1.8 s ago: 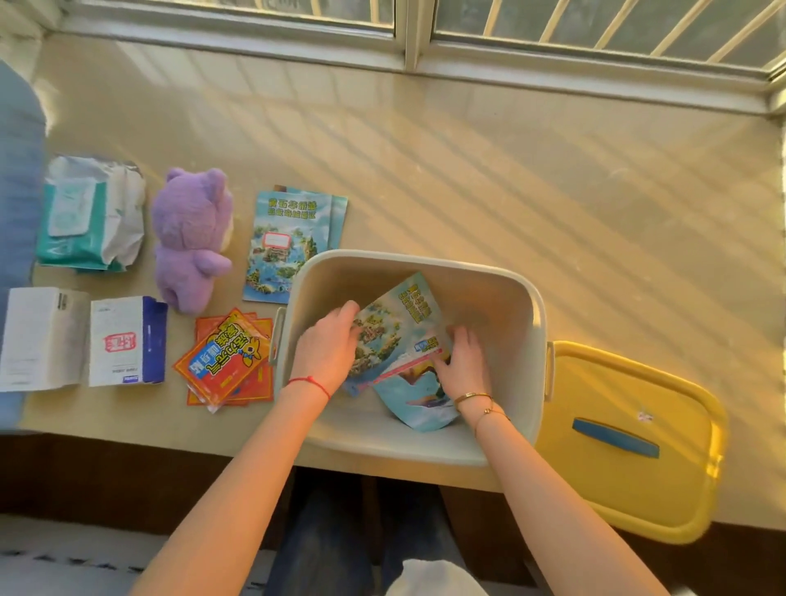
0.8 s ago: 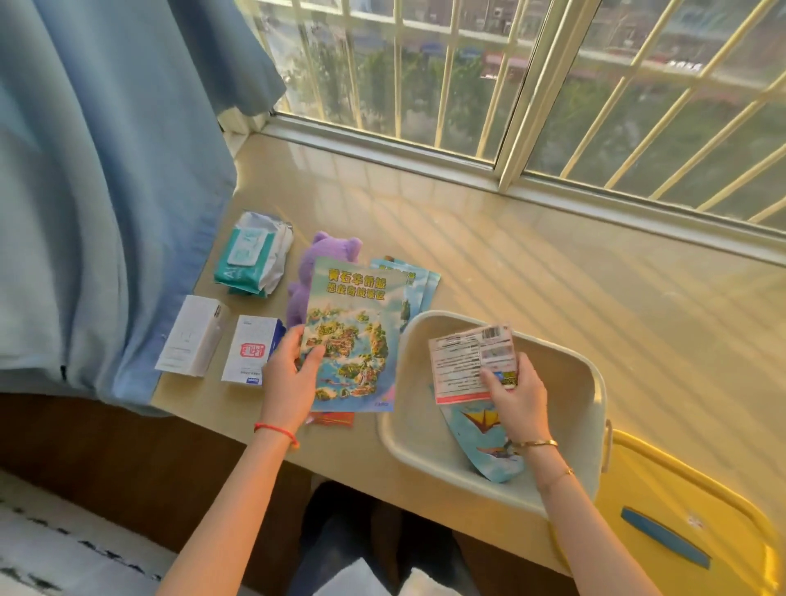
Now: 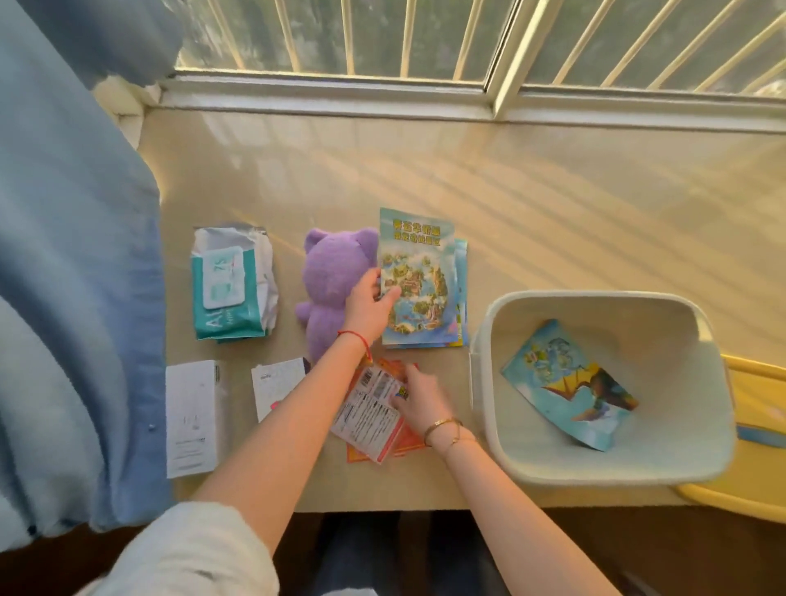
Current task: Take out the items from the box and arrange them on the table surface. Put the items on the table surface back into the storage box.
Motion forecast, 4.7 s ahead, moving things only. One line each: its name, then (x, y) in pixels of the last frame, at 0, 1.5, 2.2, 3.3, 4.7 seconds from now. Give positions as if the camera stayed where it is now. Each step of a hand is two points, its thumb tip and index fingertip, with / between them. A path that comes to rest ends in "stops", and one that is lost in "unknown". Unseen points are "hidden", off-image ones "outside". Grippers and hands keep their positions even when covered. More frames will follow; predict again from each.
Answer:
green island picture booklet: (418, 278) (391, 291) (391, 291) (391, 291) hidden
blue dragon picture booklet: (570, 385) (569, 389) (621, 380) (434, 284) (417, 290)
stack of blue picture booklets: (461, 292) (461, 292) (461, 292) (461, 292) (460, 264)
stack of orange packets: (399, 437) (399, 437) (399, 437) (399, 437) (412, 416)
left hand: (395, 291)/(394, 279) (549, 395)/(529, 380) (562, 393)/(540, 385) (297, 379)/(298, 365) (382, 411)/(338, 401)
right hand: (395, 395)/(402, 380) (583, 385)/(599, 360) (640, 372)/(644, 344) (452, 279)/(462, 270) (415, 308)/(466, 295)

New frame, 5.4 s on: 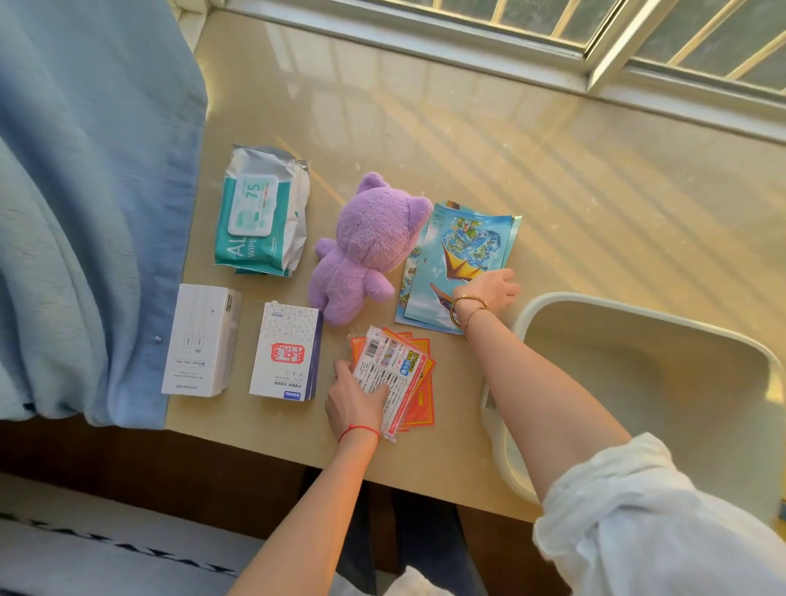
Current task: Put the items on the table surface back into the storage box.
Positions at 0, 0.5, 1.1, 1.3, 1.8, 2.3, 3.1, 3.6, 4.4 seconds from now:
white and red printed packet: (388, 379) (387, 379) (392, 330) (466, 356) (598, 440) (547, 410) stops
blue dragon picture booklet: (458, 265) (453, 260) (659, 233) (785, 308) (720, 435) (617, 405) (644, 391) stops
stack of blue picture booklets: (407, 289) (405, 291) (550, 205) (653, 252) (646, 405) (571, 389) (570, 350) stops
stack of orange packets: (416, 396) (412, 392) (448, 359) (531, 388) (625, 449) (571, 425) (534, 395) stops
white and blue box with red stamp: (286, 351) (286, 351) (286, 351) (286, 351) (286, 351) (286, 351) (286, 351) (286, 351) (337, 366)
left hand: (389, 385)/(359, 372) (395, 384)/(376, 371) (396, 343)/(379, 302) (474, 368)/(453, 323) (598, 440)/(579, 419) (548, 414)/(524, 401) (478, 418)/(473, 392) (222, 367)/(216, 343) (288, 374)/(267, 357)
right hand: (467, 291)/(495, 279) (465, 279)/(480, 273) (621, 271)/(656, 273) (744, 354)/(765, 346) (726, 480)/(753, 468) (634, 433)/(655, 422) (635, 411)/(640, 384) (315, 373)/(340, 351) (325, 377)/(357, 366)

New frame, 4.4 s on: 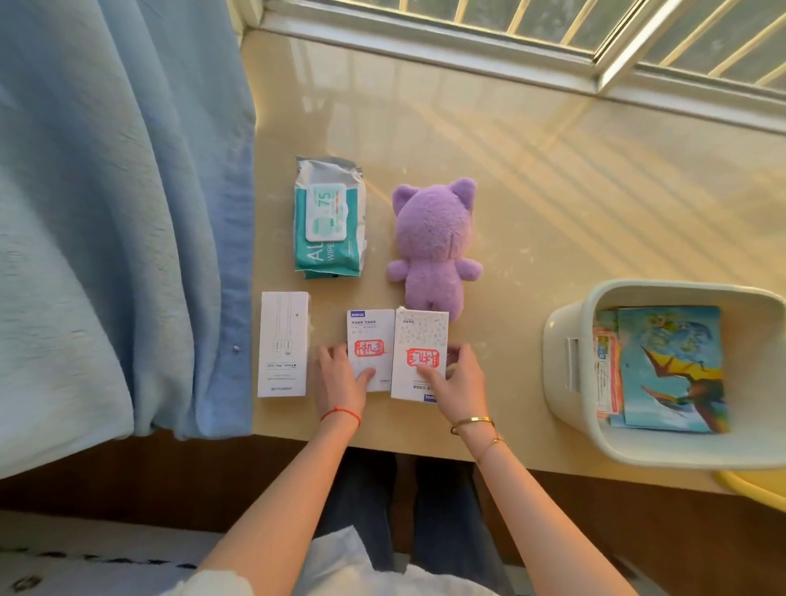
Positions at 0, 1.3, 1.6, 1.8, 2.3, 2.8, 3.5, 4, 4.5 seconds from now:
white and blue box with red stamp: (420, 355) (652, 364) (635, 370) (649, 375) (663, 372) stops
white and blue box with red stamp: (370, 349) (629, 372) (606, 373) (621, 378) (613, 376) stops
plain white carton: (284, 343) (284, 343) (284, 343) (284, 343) (284, 343) (284, 343) (300, 339) (385, 337) (624, 350)
white carton with barcode: (356, 354) (356, 354) (356, 354) (356, 354) hidden hidden (277, 336) (307, 338) (536, 323)
left hand: (373, 367)/(349, 354) (641, 393)/(614, 357) (616, 391)/(595, 364) (630, 387)/(609, 359) (499, 388)/(489, 366) (243, 382)/(233, 359) (267, 354)/(249, 338) (305, 366)/(276, 343) (554, 373)/(517, 319)
right hand: (417, 365)/(442, 352) (682, 376)/(700, 362) (668, 380)/(689, 367) (690, 380)/(707, 364) (629, 375)/(627, 355) (349, 362)/(361, 342) (299, 352)/(318, 331) (385, 354)/(406, 335) (638, 372)/(661, 352)

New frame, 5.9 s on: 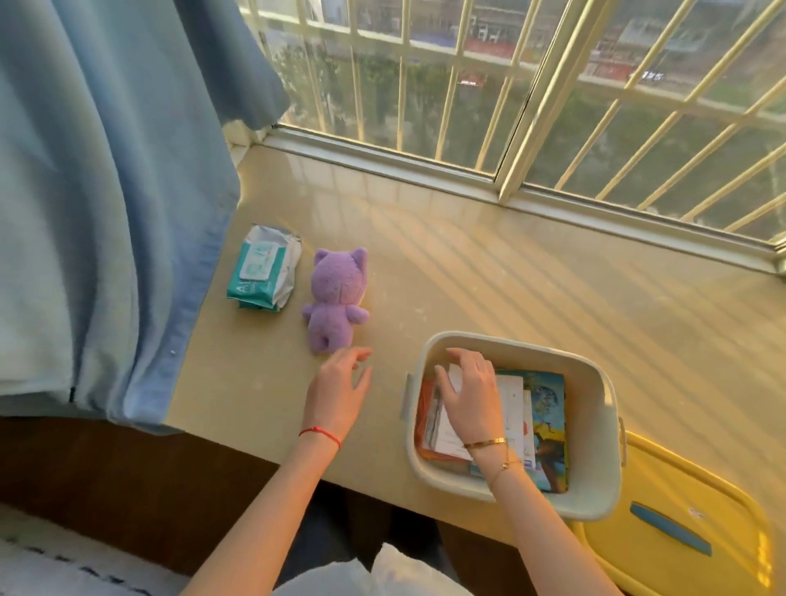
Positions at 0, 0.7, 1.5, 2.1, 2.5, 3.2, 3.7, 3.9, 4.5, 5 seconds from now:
teal and white wet wipes pack: (264, 267) (264, 267) (280, 274) (320, 294) (431, 361) (510, 421) (504, 420) stops
teal and white wet wipes pack: hidden hidden (259, 267) (257, 274) (359, 321) (451, 407) stops
purple plush cat: (336, 299) (336, 299) (336, 299) (336, 299) (336, 299) (336, 299) (336, 299) (336, 299) (332, 296) (369, 306)
left hand: (369, 371)/(370, 354) (195, 275)/(196, 264) (250, 275)/(242, 270) (241, 279)/(226, 272) (342, 337)/(326, 320) (452, 422)/(435, 397) (404, 381)/(399, 361) (329, 344)/(325, 329) (271, 319)/(269, 306) (290, 337)/(293, 320)
right hand: (440, 368)/(447, 353) (240, 264)/(271, 259) (262, 278)/(288, 268) (302, 300)/(336, 292) (416, 370)/(455, 361) (503, 439)/(531, 421) (492, 391)/(507, 370) (424, 348)/(436, 331) (312, 308)/(344, 307) (360, 318)/(388, 311)

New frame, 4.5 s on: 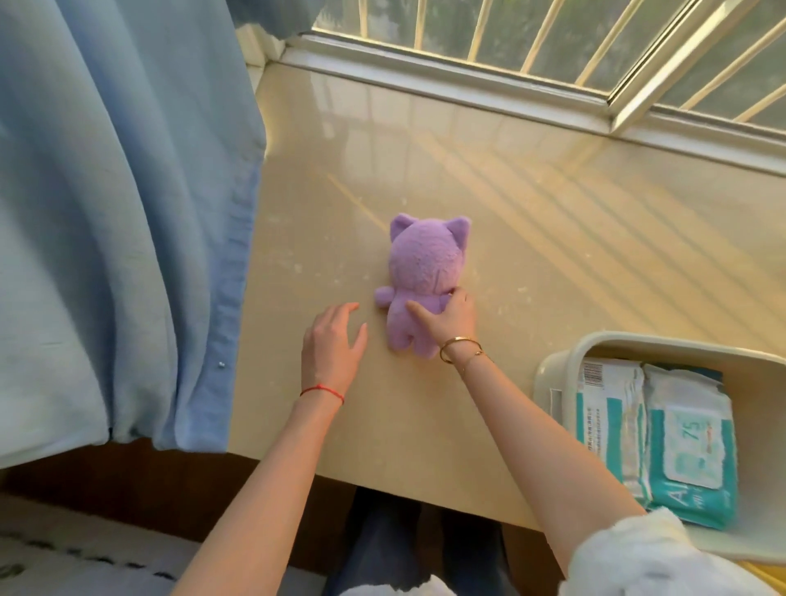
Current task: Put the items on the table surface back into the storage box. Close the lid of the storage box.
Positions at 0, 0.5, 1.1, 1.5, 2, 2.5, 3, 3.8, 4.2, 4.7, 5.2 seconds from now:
purple plush cat: (424, 285) (511, 316) outside (751, 452) (710, 446) (718, 450) (718, 450) (718, 450) (718, 450) hidden hidden
yellow lid with blue handle: (764, 575) (764, 575) (764, 575) (764, 575) (764, 575) (764, 575) outside outside outside (693, 430) (653, 433)
left hand: (362, 328)/(355, 309) (410, 365)/(408, 340) (711, 463)/(701, 431) (753, 481)/(735, 447) (708, 471)/(692, 437) (767, 535)/(761, 503) outside outside outside (687, 555)/(629, 492) (624, 503)/(576, 465)
right hand: (407, 307)/(442, 300) (513, 340)/(542, 323) outside (770, 477)/(773, 473) (726, 469)/(728, 468) outside outside outside outside outside outside

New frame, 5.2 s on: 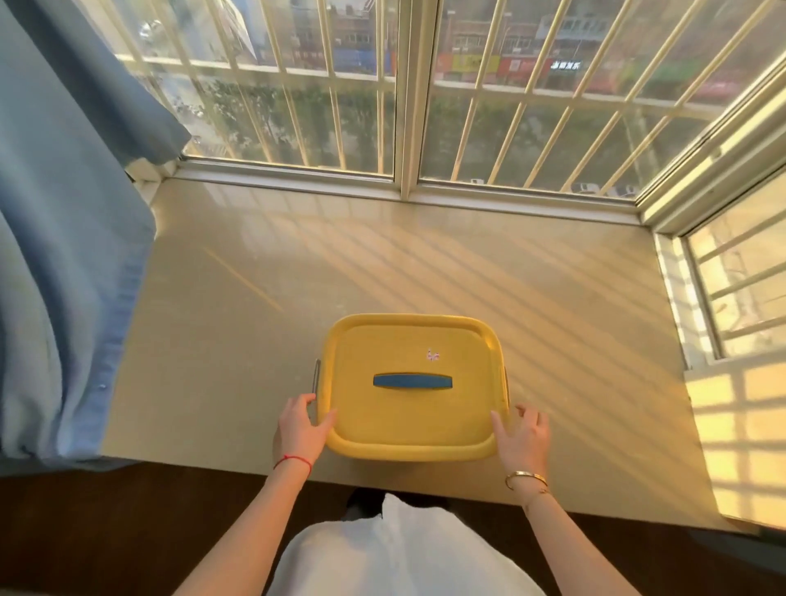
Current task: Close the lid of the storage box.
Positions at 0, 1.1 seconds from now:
left hand: (338, 412)/(317, 396) (332, 392)/(325, 379)
right hand: (493, 413)/(517, 408) (485, 388)/(500, 384)

